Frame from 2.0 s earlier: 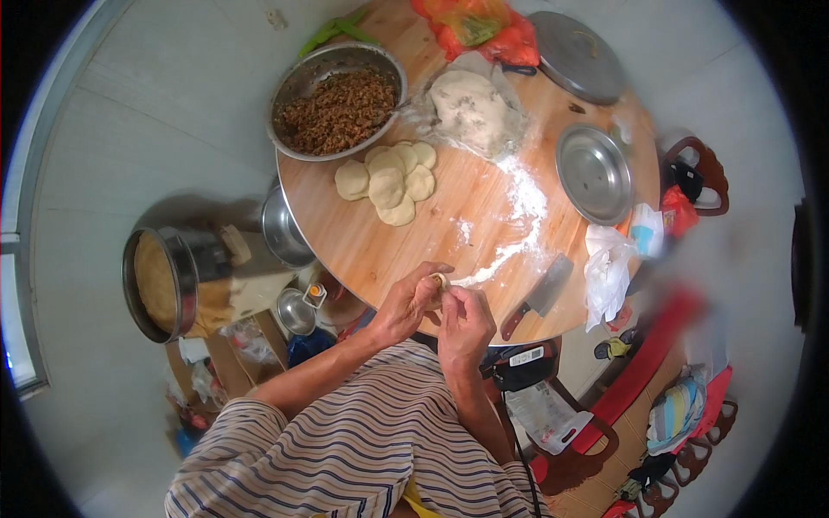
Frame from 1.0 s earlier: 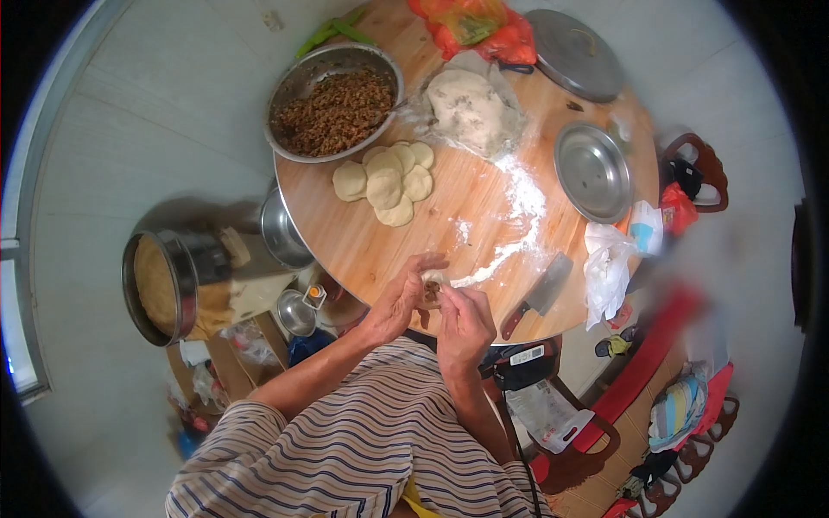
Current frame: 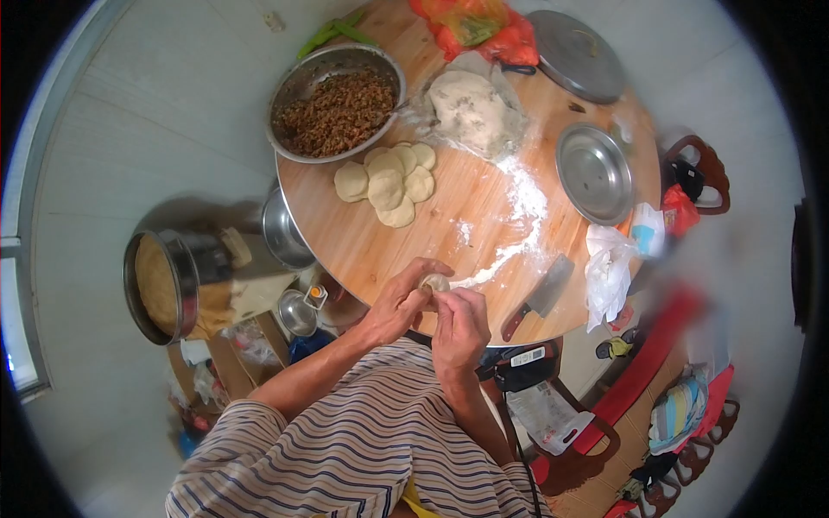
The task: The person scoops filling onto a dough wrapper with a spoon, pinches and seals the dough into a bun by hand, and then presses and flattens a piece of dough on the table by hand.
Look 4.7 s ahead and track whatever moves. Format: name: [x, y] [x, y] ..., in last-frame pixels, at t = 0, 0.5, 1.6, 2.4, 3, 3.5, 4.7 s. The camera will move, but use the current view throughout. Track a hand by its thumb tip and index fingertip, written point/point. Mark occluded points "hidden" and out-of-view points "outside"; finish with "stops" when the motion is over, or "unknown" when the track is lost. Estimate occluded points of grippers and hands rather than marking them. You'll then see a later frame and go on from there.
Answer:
filled dough bun: [434, 286] [433, 285] [424, 298] [422, 299] [427, 290] [426, 294] [420, 303]
left hand: [427, 290]/[447, 271] [430, 299]/[444, 264] [419, 288]/[447, 273] [417, 286]/[446, 285] [428, 310]/[450, 277] [422, 299]/[444, 274] [413, 299]/[439, 281]

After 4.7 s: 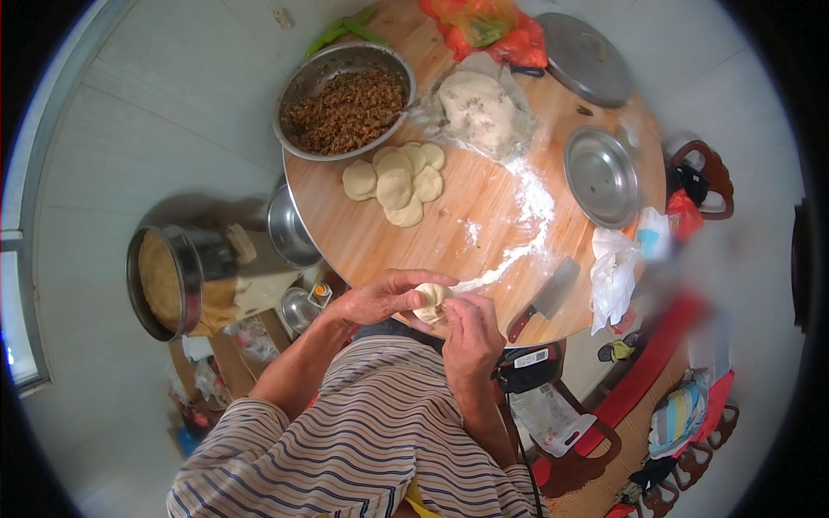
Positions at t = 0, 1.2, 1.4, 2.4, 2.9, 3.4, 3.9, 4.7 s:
filled dough bun: [431, 303] [431, 304] [428, 307] [440, 300] [447, 301] stops
left hand: [425, 299]/[450, 282] [425, 296]/[454, 293] [426, 298]/[448, 302] [432, 301]/[458, 288] [441, 291]/[463, 289] [448, 287]/[468, 289] [444, 284]/[460, 295] [439, 308]/[470, 286]
right hand: [450, 303]/[454, 299] [445, 309]/[447, 302] [443, 312]/[445, 305] [456, 309]/[460, 300] [467, 305]/[468, 300] stops

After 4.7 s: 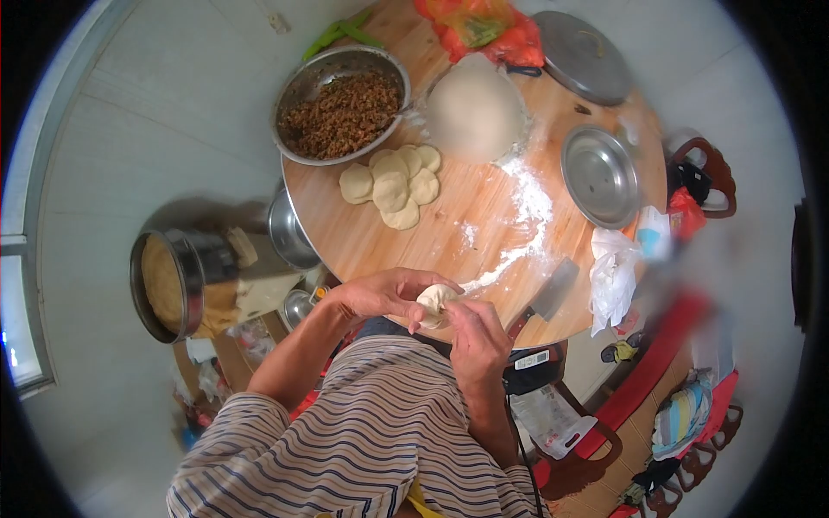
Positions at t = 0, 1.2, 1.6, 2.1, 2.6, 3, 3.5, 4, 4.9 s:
left hand: [425, 311]/[460, 289] [440, 307]/[459, 311] [433, 307]/[466, 287] [439, 301]/[470, 291] [443, 312]/[476, 297] [436, 313]/[473, 286] [438, 314]/[471, 304] [441, 288]/[464, 300] [436, 312]/[471, 300]

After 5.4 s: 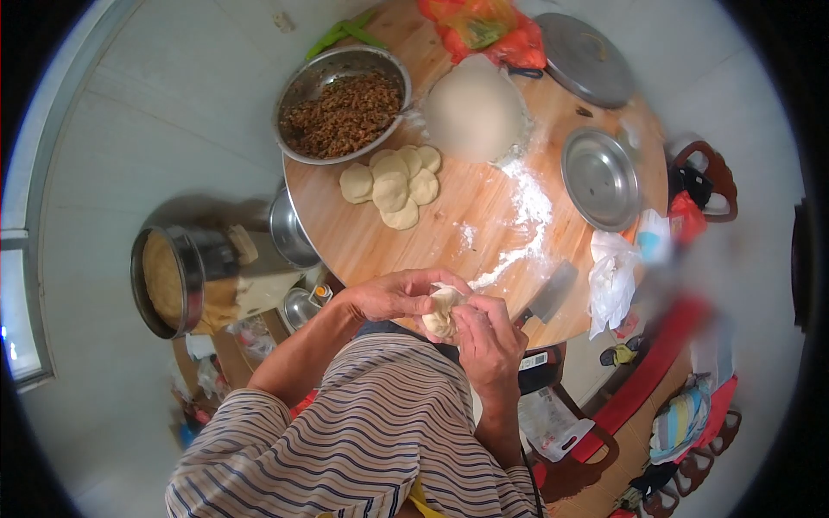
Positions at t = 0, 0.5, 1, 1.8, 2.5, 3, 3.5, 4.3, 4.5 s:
left hand: [434, 305]/[470, 291] [431, 305]/[466, 310] [427, 313]/[470, 294] [440, 300]/[467, 304] [431, 308]/[467, 300] [436, 303]/[458, 323] [431, 314]/[464, 317] [417, 316]/[457, 316] [424, 316]/[456, 324]
right hand: [460, 315]/[464, 309] [456, 319]/[455, 309] [460, 316]/[459, 315] [463, 318]/[458, 306] [463, 315]/[464, 310] [464, 322]/[458, 309] [452, 323]/[449, 318] stops

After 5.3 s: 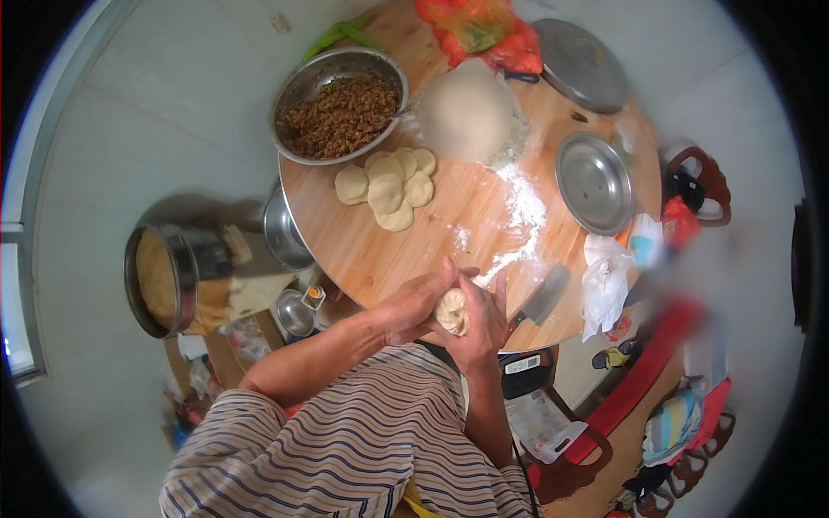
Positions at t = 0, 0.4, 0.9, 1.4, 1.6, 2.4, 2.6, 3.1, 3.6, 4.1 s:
filled dough bun: [452, 311] [449, 303] [451, 310] [450, 325] [442, 311] [436, 308] [436, 310] [434, 310] [443, 304] [456, 304]
left hand: [445, 257]/[479, 278] [443, 251]/[470, 272] [422, 269]/[465, 257] [414, 257]/[469, 270] [427, 257]/[468, 281] [409, 267]/[468, 259] [409, 265]/[468, 263] [420, 275]/[473, 270] [428, 263]/[474, 266] [448, 265]/[487, 269]
right hand: [419, 324]/[464, 274] [411, 334]/[459, 266] [418, 345]/[483, 271] [412, 342]/[462, 286] [406, 336]/[456, 268] [456, 323]/[470, 307] [447, 325]/[466, 303] [452, 323]/[458, 307] [451, 318]/[468, 300] [465, 315]/[477, 297]

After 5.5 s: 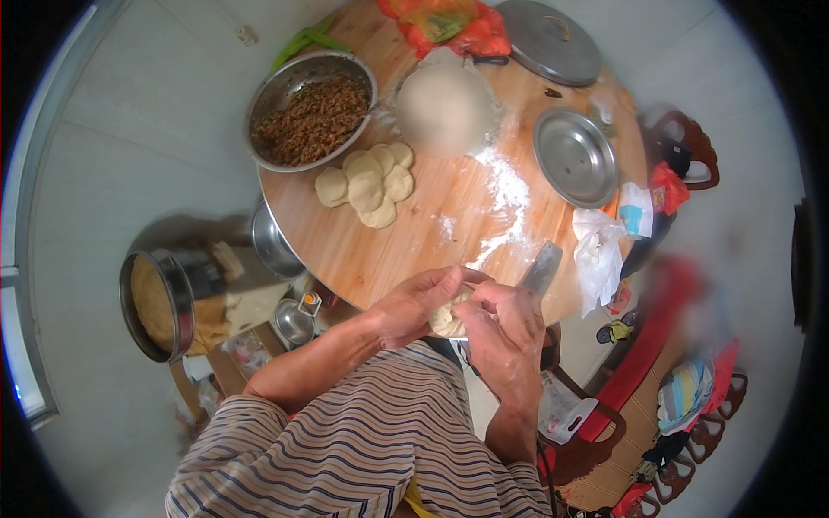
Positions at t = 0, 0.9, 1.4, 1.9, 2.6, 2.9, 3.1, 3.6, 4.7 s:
filled dough bun: [449, 313] [453, 300] [468, 310] [484, 312] [473, 319] [465, 307] [468, 304] [473, 303] [488, 309]
left hand: [456, 267]/[488, 281] [448, 252]/[471, 261] [453, 253]/[485, 274] [459, 269]/[495, 277] [464, 293]/[489, 284] [439, 287]/[480, 266] [441, 286]/[483, 266] [455, 300]/[484, 276] [474, 283]/[504, 280]
right hand: [467, 314]/[465, 307] [418, 318]/[461, 259] [433, 332]/[472, 269] [442, 343]/[500, 267] [436, 349]/[491, 272] [475, 328]/[500, 307] [483, 324]/[494, 310] [477, 318]/[494, 304] [502, 325]/[512, 316]

